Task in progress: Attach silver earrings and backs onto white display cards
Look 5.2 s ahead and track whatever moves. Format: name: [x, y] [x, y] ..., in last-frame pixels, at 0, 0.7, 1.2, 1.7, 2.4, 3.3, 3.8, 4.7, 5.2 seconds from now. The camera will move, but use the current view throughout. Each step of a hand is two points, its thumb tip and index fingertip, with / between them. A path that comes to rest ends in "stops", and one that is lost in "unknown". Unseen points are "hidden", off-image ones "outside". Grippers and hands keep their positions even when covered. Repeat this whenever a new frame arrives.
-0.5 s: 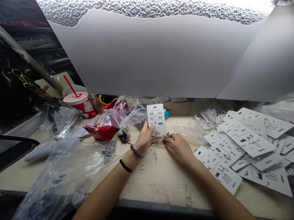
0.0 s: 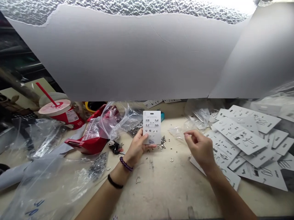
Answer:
white earring display card: [152, 127] [139, 129] [147, 137] [148, 137] [149, 138] [149, 138] [151, 140] [146, 134] [151, 136]
white earring display card: [217, 171] [217, 171] [213, 159] [218, 152] [218, 136] stops
pile of white earring cards: [250, 142] [250, 142] [250, 142] [252, 139] [253, 137] [248, 135] stops
left hand: [149, 134]/[150, 128] [143, 135]/[149, 132] [145, 139]/[153, 134] [146, 145]/[155, 131] [148, 145]/[153, 129] [148, 144]/[153, 130] [150, 147]/[158, 129] [147, 141]/[149, 127] [144, 135]/[150, 128]
right hand: [186, 136]/[183, 138] [192, 142]/[191, 133] [234, 166]/[223, 159] [220, 168]/[211, 158] [222, 159]/[215, 150] [205, 146]/[201, 148] [194, 152]/[193, 152] [184, 156]/[186, 162] [180, 156]/[179, 159]

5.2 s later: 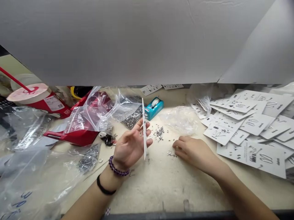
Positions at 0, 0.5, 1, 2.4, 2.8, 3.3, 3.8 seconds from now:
white earring display card: [144, 129] [158, 124] [168, 128] [168, 129] [167, 130] [168, 130] [164, 128]
left hand: [136, 129]/[144, 119] [154, 133]/[150, 120] [163, 143]/[161, 125] [162, 142]/[161, 126] [163, 143]/[162, 126] [164, 144]/[162, 127] [159, 138]/[157, 122]
right hand: [178, 149]/[177, 151] [177, 147]/[173, 148] [169, 142]/[164, 142] [169, 146]/[165, 143] [167, 144]/[163, 144] [167, 145]/[164, 142] [173, 135]/[171, 132]

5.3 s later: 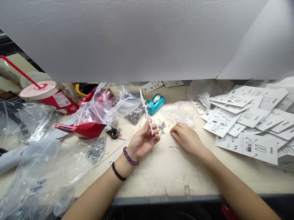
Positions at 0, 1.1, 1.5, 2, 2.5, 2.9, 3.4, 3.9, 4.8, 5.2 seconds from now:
white earring display card: [147, 112] [162, 126] [165, 131] [173, 132] [173, 136] [172, 135] [171, 133] [165, 132] [133, 146] [145, 146]
left hand: [153, 126]/[150, 121] [167, 132]/[165, 132] [169, 135]/[166, 135] [169, 134]/[170, 132] [169, 135]/[171, 133] [168, 134]/[171, 130] [169, 135]/[171, 129] [163, 135]/[163, 129] [143, 153]/[141, 147] [156, 160]/[154, 151]
right hand: [173, 132]/[172, 135] [166, 129]/[165, 132] [167, 132]/[167, 137] [168, 136]/[167, 139] [169, 137]/[169, 140] [169, 136]/[167, 139] [170, 136]/[167, 137] [174, 139]/[170, 139] [185, 116]/[182, 116] [187, 114]/[182, 115]

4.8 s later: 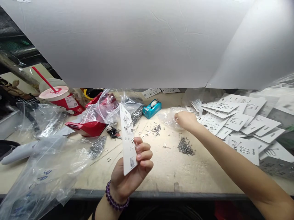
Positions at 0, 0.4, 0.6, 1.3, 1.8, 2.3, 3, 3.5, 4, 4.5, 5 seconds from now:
white earring display card: [128, 139] [137, 139] [142, 141] [161, 120] [160, 120] [160, 121] [162, 123] [163, 124] [166, 126] [165, 125] [161, 124]
left hand: [135, 145]/[135, 140] [145, 149]/[145, 144] [146, 149]/[148, 145] [162, 128]/[163, 127] [162, 130]/[160, 128] [163, 134]/[161, 131] [164, 136]/[163, 133] [163, 136]/[162, 135] [164, 131]/[166, 133] [165, 131]/[166, 134] [165, 134]/[164, 133]
right hand: [179, 119]/[176, 120] [181, 118]/[177, 119] [178, 114]/[177, 117] [171, 123]/[170, 127] [164, 130]/[162, 131] [165, 132]/[162, 133] [166, 135]/[163, 136] [166, 136]/[163, 137] [169, 135]/[165, 139] [168, 135]/[164, 137] [167, 135]/[163, 135]

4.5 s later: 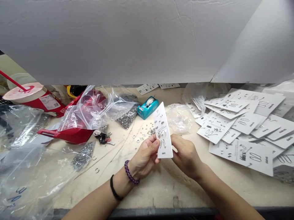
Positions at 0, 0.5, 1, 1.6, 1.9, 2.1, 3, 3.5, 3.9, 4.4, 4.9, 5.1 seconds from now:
white earring display card: [163, 131] [158, 130] [158, 132] [153, 128] [151, 127] [152, 128] [155, 132] [150, 118] [152, 121] [155, 125] stops
left hand: [162, 140]/[163, 141] [162, 145]/[161, 141] [162, 143]/[162, 139] [157, 143]/[156, 136] [157, 142]/[155, 136] [158, 143]/[156, 137] [162, 144]/[161, 139] [148, 129]/[147, 124] [149, 129]/[147, 126] [152, 131]/[150, 129] stops
right hand: [166, 144]/[161, 147] [164, 144]/[160, 145] [162, 145]/[158, 147] [185, 118]/[182, 117] [171, 131]/[167, 129] [159, 142]/[158, 140] [160, 142]/[159, 146] [169, 149]/[168, 150] [164, 155]/[165, 159] [168, 138]/[169, 139] [168, 136]/[166, 134] [167, 136]/[166, 135]

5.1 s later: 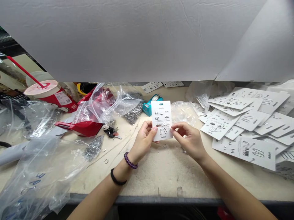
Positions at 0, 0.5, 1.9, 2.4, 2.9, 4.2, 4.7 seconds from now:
white earring display card: [162, 120] [163, 122] [156, 125] [142, 118] [146, 121] [155, 125] [148, 122]
left hand: [159, 126]/[157, 125] [160, 128]/[159, 126] [163, 132]/[159, 124] [146, 122]/[145, 122] [149, 127]/[149, 124] [160, 131]/[161, 129] [149, 129]/[150, 125]
right hand: [172, 130]/[171, 129] [170, 130]/[171, 119] [167, 133]/[162, 127] [163, 134]/[162, 135] [160, 131]/[160, 133] [159, 133]/[158, 133] [167, 129]/[164, 129]

